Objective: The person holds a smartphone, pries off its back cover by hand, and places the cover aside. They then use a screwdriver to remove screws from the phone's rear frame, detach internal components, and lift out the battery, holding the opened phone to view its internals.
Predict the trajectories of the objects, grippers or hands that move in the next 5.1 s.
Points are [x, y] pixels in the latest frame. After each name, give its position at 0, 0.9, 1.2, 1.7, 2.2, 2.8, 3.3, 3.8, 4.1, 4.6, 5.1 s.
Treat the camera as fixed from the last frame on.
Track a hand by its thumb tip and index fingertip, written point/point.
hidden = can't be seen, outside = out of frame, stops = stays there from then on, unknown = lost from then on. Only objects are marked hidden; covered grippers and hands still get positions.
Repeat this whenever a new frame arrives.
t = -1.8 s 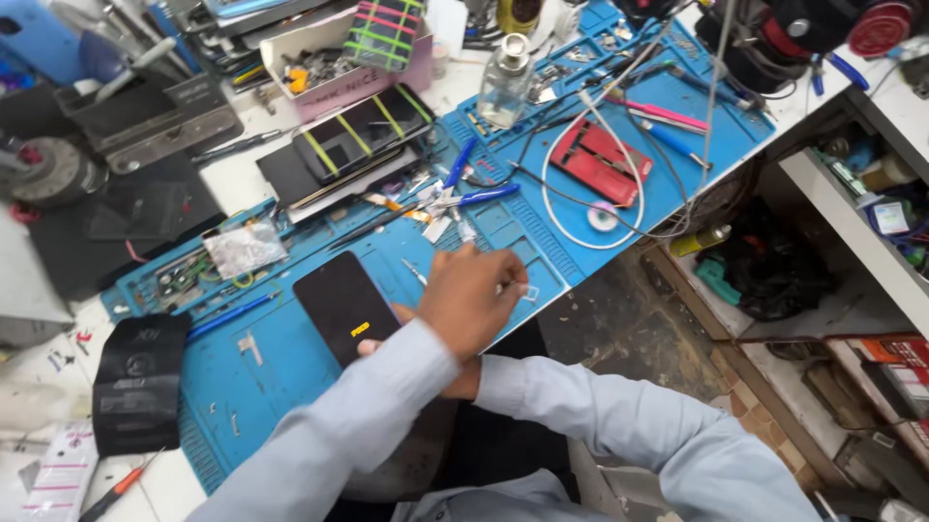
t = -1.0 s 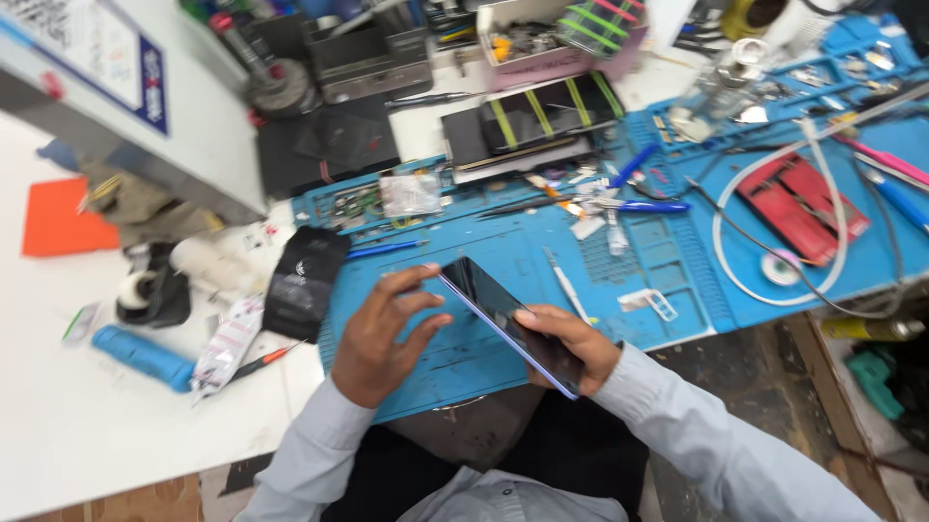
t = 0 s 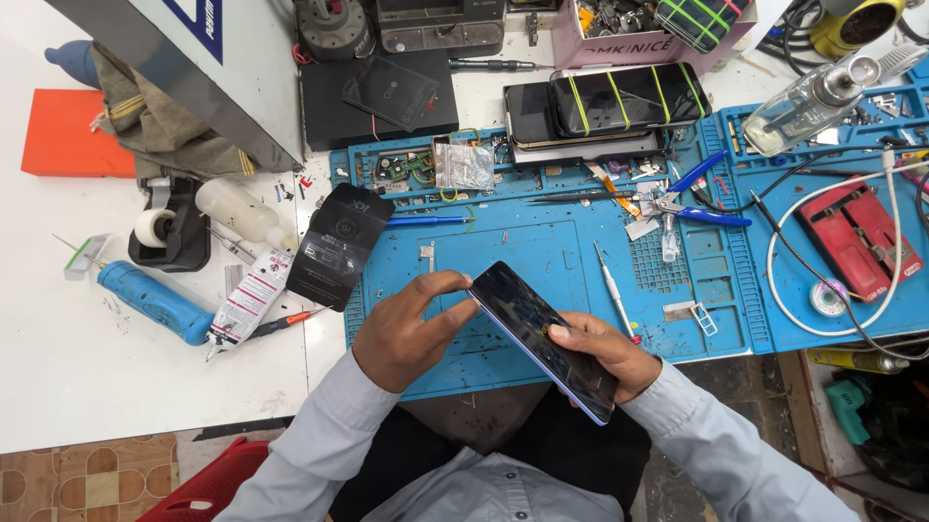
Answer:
black smartphone body: [544, 341] [534, 328] [524, 332] [528, 328] [462, 357] [477, 339] [467, 339] [463, 340] [461, 338] [475, 330] [485, 331]
lavender phone back cover: [534, 355] [513, 344] [509, 351] [507, 344] [480, 375] [480, 344] [467, 344] [463, 344] [461, 341] [475, 335] [486, 339]
left hand: [461, 311]/[472, 300] [543, 403]/[544, 397] [463, 306]/[463, 303] [531, 378]/[535, 377] [466, 389]/[479, 364] [484, 357]/[468, 332] [472, 355]/[452, 332] [467, 346]/[446, 331] [467, 344]/[446, 328] [472, 346]/[443, 326] [478, 347]/[447, 329]
right hand: [554, 327]/[533, 339] [552, 320]/[526, 321] [541, 319]/[515, 331] [546, 319]/[526, 333] [514, 345]/[503, 336] [499, 361]/[506, 343] [489, 355]/[483, 338] [482, 353]/[475, 334] [485, 356]/[474, 339] [516, 357]/[520, 336] [526, 357]/[538, 340]

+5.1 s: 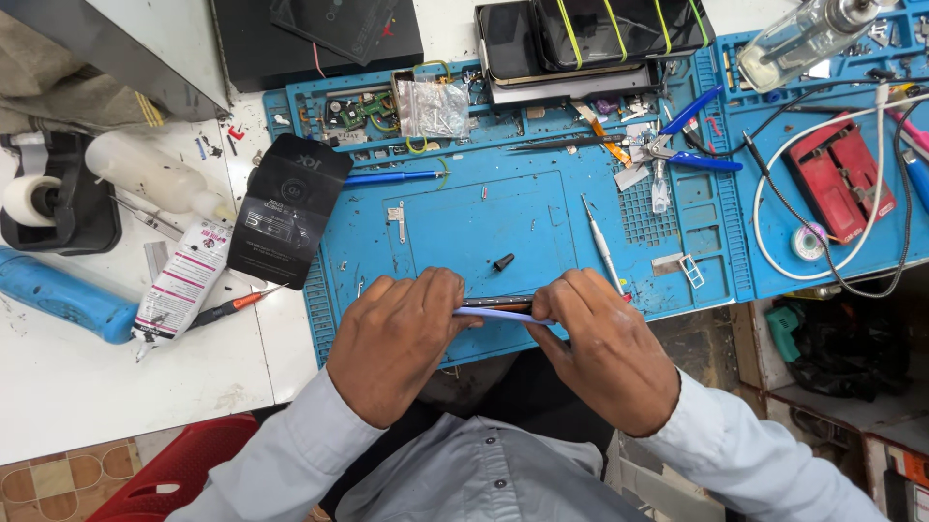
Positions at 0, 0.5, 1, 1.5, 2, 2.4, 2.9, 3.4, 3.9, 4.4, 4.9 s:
black smartphone body: [486, 304] [483, 298] [487, 323] [488, 328] [462, 336] [449, 334] [458, 346] [436, 330] [421, 339] [414, 385] [391, 411]
lavender phone back cover: [488, 313] [487, 305] [497, 333] [497, 355] [462, 359] [459, 354] [464, 373] [438, 338] [425, 346] [419, 388] [393, 417]
left hand: [479, 322]/[443, 306] [477, 327]/[446, 297] [497, 351]/[465, 293] [469, 351]/[525, 281] [409, 373]/[489, 287] [398, 369]/[486, 288] [420, 370]/[499, 292] [367, 373]/[467, 291] [360, 382]/[461, 298] [367, 406]/[449, 355] [359, 420]/[433, 395]
right hand: [530, 329]/[546, 312] [525, 321]/[553, 297] [539, 346]/[547, 321] [520, 357]/[527, 331] [500, 347]/[508, 320] [492, 350]/[498, 309] [476, 376]/[490, 344] [433, 354]/[482, 298] [430, 361]/[468, 311] [432, 382]/[465, 339] [436, 365]/[459, 334]

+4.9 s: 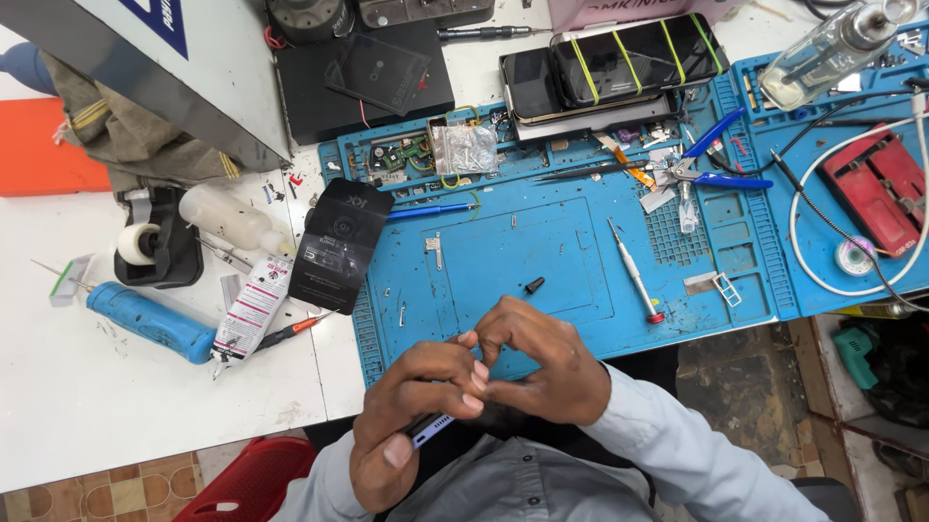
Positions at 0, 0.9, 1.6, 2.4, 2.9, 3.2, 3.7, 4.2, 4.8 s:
black smartphone body: [431, 423] [452, 389] [468, 386] [470, 394] [472, 388] [474, 385] stops
lavender phone back cover: [433, 429] [455, 392] [473, 480] [487, 394] [493, 394] [496, 396] [494, 389] [501, 396] [491, 386]
left hand: [403, 428]/[468, 408] [375, 439]/[446, 416] [425, 450]/[484, 445] [404, 460]/[461, 451] [422, 459]/[455, 457] [466, 456]/[456, 453] [478, 445]/[458, 443] [493, 445]/[461, 456] [448, 446]/[449, 438]
right hand: [472, 382]/[492, 353] [483, 377]/[503, 336] [485, 413]/[509, 392] [489, 393]/[506, 356] [489, 398]/[508, 366] [491, 400]/[508, 373] [492, 398]/[508, 363] [501, 400]/[514, 361] [498, 388]/[511, 347]

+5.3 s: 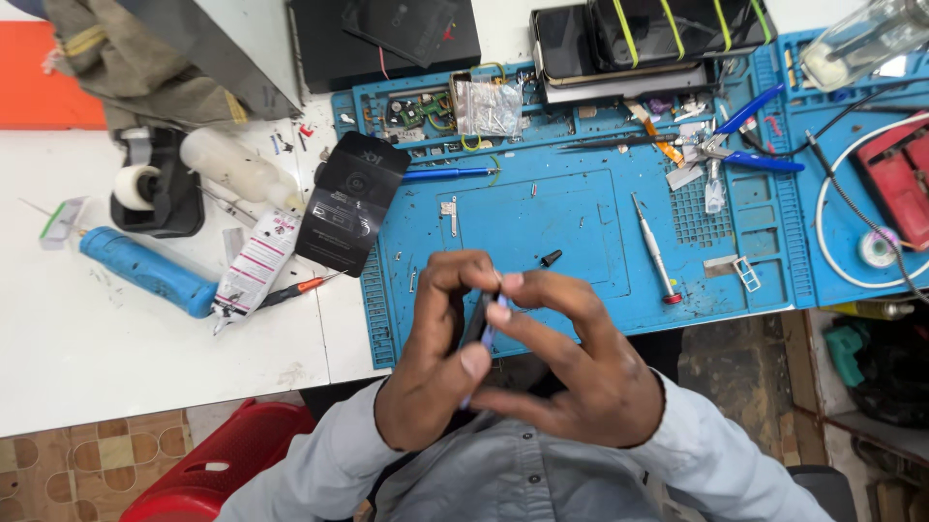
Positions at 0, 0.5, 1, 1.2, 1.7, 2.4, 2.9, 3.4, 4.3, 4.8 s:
black smartphone body: [476, 331] [474, 305] [456, 312] [438, 365] [472, 385] [474, 386] [477, 386] [475, 384] [413, 335] [394, 324]
lavender phone back cover: [489, 331] [488, 319] [469, 330] [448, 375] [499, 390] [512, 395] [514, 396] [516, 399] [490, 433] [480, 442]
left hand: [479, 355]/[487, 280] [480, 329]/[483, 255] [452, 337]/[464, 268] [417, 394]/[449, 340] [460, 492]/[468, 475] [489, 475]/[483, 474] [477, 478]/[488, 473] [465, 469]/[479, 469] [344, 402]/[359, 377] [317, 343]/[321, 321]
right hand: [480, 399]/[502, 312] [480, 377]/[496, 290] [477, 376]/[504, 269] [490, 347]/[498, 296] [505, 372]/[515, 335] [522, 360]/[524, 336] [520, 364]/[531, 338] [524, 368]/[530, 348] [528, 402]/[537, 372] [519, 403]/[539, 377]

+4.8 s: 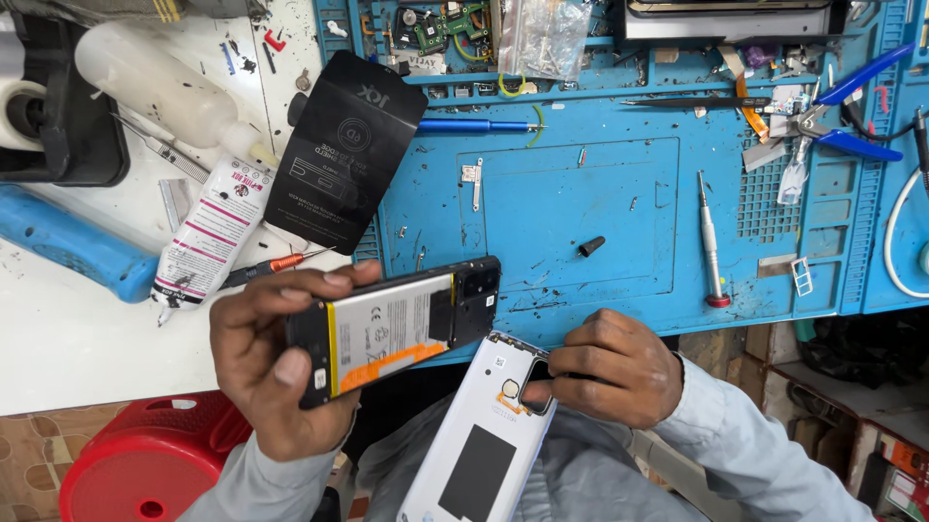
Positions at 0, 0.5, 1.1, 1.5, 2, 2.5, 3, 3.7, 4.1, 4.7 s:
black smartphone body: [395, 328] [407, 296] [467, 298] [473, 295] [469, 291] [486, 293] [486, 293] [486, 293] [480, 288] [483, 282]
lavender phone back cover: [482, 442] [515, 380] [599, 329] [606, 330] [605, 383] [604, 455] [601, 488] [602, 473] [653, 325] [659, 177]
left hand: [294, 348]/[298, 311] [303, 298]/[279, 246] [449, 347]/[391, 255] [455, 360]/[403, 259] [453, 357]/[401, 263] [568, 451]/[589, 400] [560, 451]/[595, 417] [584, 507]/[596, 406] [487, 346]/[478, 289] [490, 334]/[467, 239]
right hand: [525, 398]/[554, 377] [574, 366]/[606, 362] [652, 306]/[688, 308] [642, 306]/[677, 308] [632, 346]/[677, 350] [612, 395]/[656, 392] [602, 424]/[645, 411] [613, 405]/[649, 391] [719, 283]/[766, 288] [675, 249]/[715, 206]

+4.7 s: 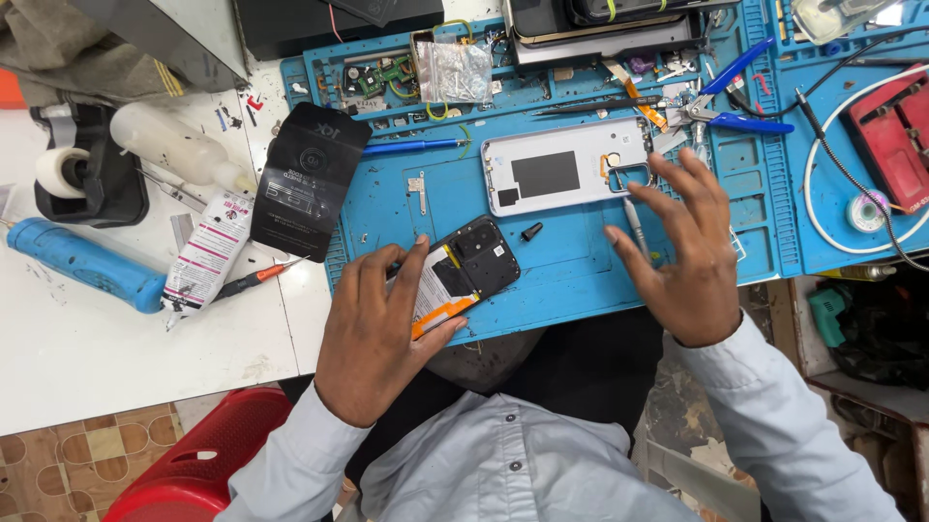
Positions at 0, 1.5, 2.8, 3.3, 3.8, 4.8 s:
black smartphone body: [443, 280] [497, 333] [513, 335] [435, 315] [420, 304] [501, 258]
lavender phone back cover: [566, 167] [566, 167] [566, 167] [566, 167] [574, 144] [575, 143]
small black cap: [531, 231] [531, 231] [531, 231] [529, 235] [522, 196] [509, 211]
left hand: [459, 329]/[421, 240] [486, 353]/[491, 331] [490, 364]/[488, 337] [429, 329]/[438, 311] [416, 326]/[420, 289] [539, 409]/[531, 363]
right hand: [613, 234]/[633, 188] [563, 258]/[539, 291] [555, 341]/[550, 326] [549, 267]/[535, 237] [540, 215]/[528, 188] [538, 307]/[527, 206]

